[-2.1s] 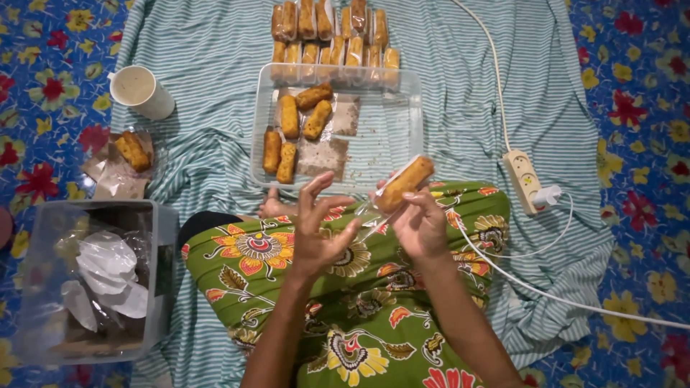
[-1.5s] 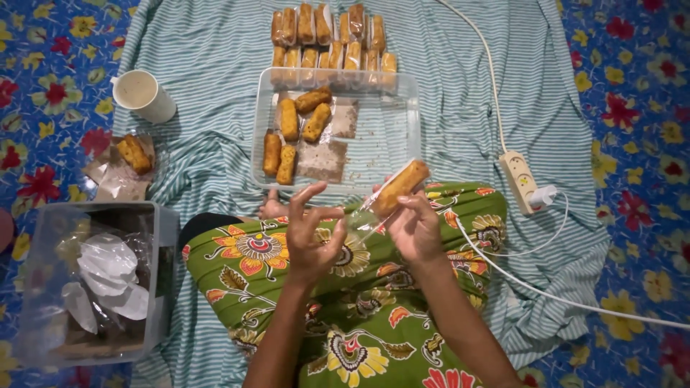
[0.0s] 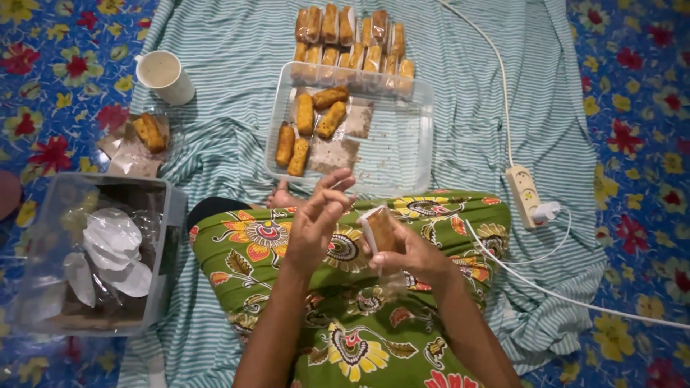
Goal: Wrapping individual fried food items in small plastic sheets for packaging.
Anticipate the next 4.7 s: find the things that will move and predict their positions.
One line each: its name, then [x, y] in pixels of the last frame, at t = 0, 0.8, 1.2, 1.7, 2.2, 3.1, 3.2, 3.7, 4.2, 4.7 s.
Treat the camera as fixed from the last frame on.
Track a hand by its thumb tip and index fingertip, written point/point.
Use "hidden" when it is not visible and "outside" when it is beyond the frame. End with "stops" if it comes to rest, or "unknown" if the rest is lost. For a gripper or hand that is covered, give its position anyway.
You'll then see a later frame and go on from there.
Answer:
fried roll in clear plastic wrapper: [381, 235] [382, 249] [379, 254] [381, 259] [382, 241] [386, 238] [385, 236] [381, 227] [380, 227] [383, 232]
left hand: [344, 205]/[348, 211] [359, 231]/[367, 216] [363, 222]/[364, 220] [371, 230]/[373, 230] [364, 223]/[368, 219] [364, 215]/[365, 213] [355, 204]/[356, 207] [356, 199]/[355, 201] [358, 205]/[355, 206] [368, 219]/[369, 209]
right hand: [373, 261]/[360, 219] [387, 278]/[364, 253] [387, 280]/[362, 261] [387, 285]/[358, 263] [387, 267]/[359, 240] [387, 250]/[371, 211] [387, 248]/[372, 209] [382, 242]/[368, 201] [382, 244]/[368, 205] [385, 248]/[371, 213]

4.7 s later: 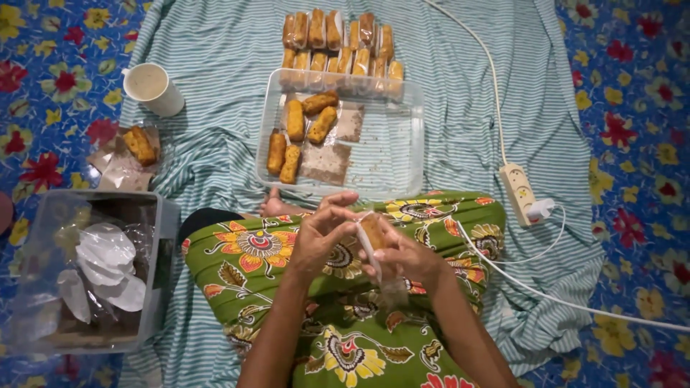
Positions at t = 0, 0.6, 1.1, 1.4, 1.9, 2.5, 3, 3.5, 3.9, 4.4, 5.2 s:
fried roll in clear plastic wrapper: [373, 239] [370, 259] [366, 260] [380, 231] [412, 187] [413, 190] [421, 185] [422, 187] [416, 188] [416, 184] [423, 188]
left hand: [357, 227]/[358, 217] [358, 246]/[364, 232] [346, 230]/[352, 227] [332, 211]/[329, 207] [355, 230]/[351, 200] [345, 220]/[349, 214] [346, 212]/[348, 198] [394, 232]/[374, 221] [387, 213]/[370, 191] [384, 206]/[383, 193] [391, 206]/[394, 206]
right hand: [376, 255]/[361, 220] [376, 281]/[350, 244] [371, 283]/[343, 247] [379, 250]/[369, 209] [405, 199]/[422, 173] [403, 205]/[421, 178] [406, 204]/[430, 175] [403, 205]/[431, 178] [396, 210]/[425, 180] [390, 215]/[429, 172] [395, 210]/[441, 171]

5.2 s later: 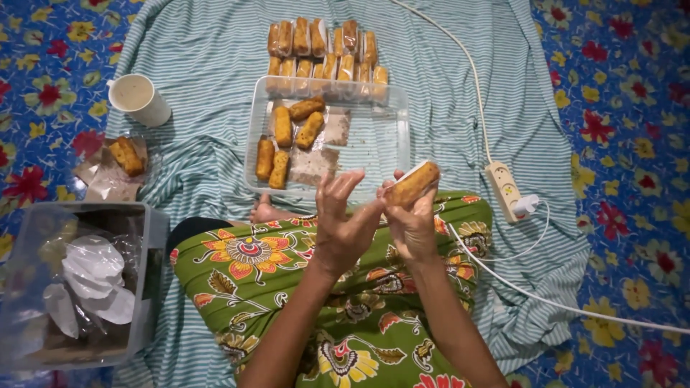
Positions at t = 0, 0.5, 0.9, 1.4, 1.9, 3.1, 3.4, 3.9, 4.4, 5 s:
left hand: [380, 204]/[382, 203] [380, 206]/[378, 209] [370, 208]/[362, 195] [352, 214]/[348, 213] [349, 218]/[346, 218] [351, 217]/[350, 217] [361, 215]/[358, 206] [362, 214]/[358, 204] [370, 212]/[369, 210] [378, 217]/[377, 219]
right hand: [385, 208]/[428, 168] [381, 205]/[419, 170] [382, 202]/[423, 166] [389, 202]/[431, 165] [390, 203]/[434, 166] [384, 208]/[426, 169] [377, 214]/[419, 170] [377, 213]/[417, 169] [373, 210]/[412, 172] [373, 207]/[417, 175]

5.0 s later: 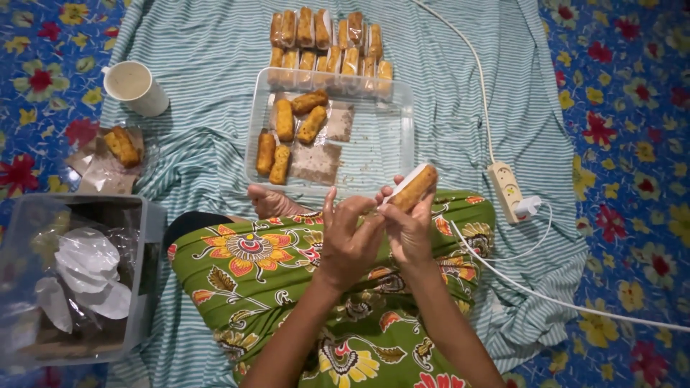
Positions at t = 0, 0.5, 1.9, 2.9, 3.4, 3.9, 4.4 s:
fried roll in clear plastic wrapper: [412, 189] [417, 184] [410, 190] [404, 189] [389, 192] [382, 195] [376, 206]
left hand: [383, 217]/[382, 220] [381, 225]/[384, 218] [380, 229]/[377, 226] [377, 234]/[374, 222] [368, 235]/[367, 227] [363, 210]/[360, 217] [362, 220]/[353, 223]
right hand: [377, 207]/[422, 175] [386, 203]/[430, 169] [378, 212]/[418, 170] [376, 213]/[413, 171] [392, 185]/[387, 176] [385, 193]/[380, 187] [371, 208]/[370, 193]

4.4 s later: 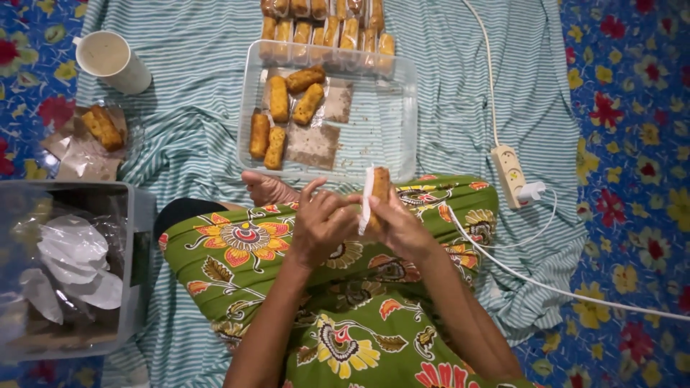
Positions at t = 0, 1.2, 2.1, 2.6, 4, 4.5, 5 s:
fried roll in clear plastic wrapper: [376, 198] [357, 222] [351, 227] [353, 218] [331, 163] [367, 141] [360, 151]
left hand: [362, 213]/[352, 216] [344, 202]/[344, 201] [332, 191]/[326, 198] [331, 178]/[326, 186] [309, 135]/[312, 136] [327, 152]/[328, 150] [326, 154]/[326, 152]
right hand: [372, 200]/[370, 183] [349, 262]/[360, 199] [354, 258]/[354, 199] [346, 248]/[356, 185] [322, 196]/[322, 150] [371, 135]/[365, 136] [372, 146]/[360, 146]

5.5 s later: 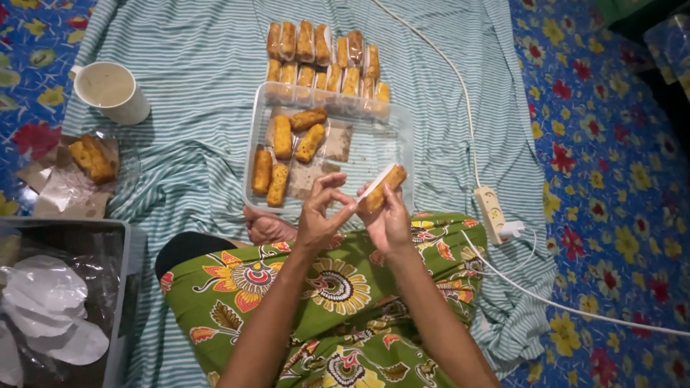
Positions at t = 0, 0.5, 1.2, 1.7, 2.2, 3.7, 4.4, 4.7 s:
fried roll in clear plastic wrapper: [382, 190] [380, 190] [382, 190] [357, 202] [351, 210] [345, 221] [353, 238] [353, 234]
left hand: [357, 207]/[353, 200] [358, 208]/[357, 202] [360, 214]/[359, 208] [349, 196]/[348, 173] [353, 204]/[346, 188] [339, 198]/[332, 204] [341, 214]/[353, 212] [341, 212]/[340, 211]
right hand: [384, 185]/[384, 185] [394, 182]/[379, 180] [407, 182]/[376, 174] [352, 217]/[356, 191] [352, 240]/[355, 203] [353, 244]/[354, 194] [356, 262]/[347, 233] [356, 263]/[351, 220]

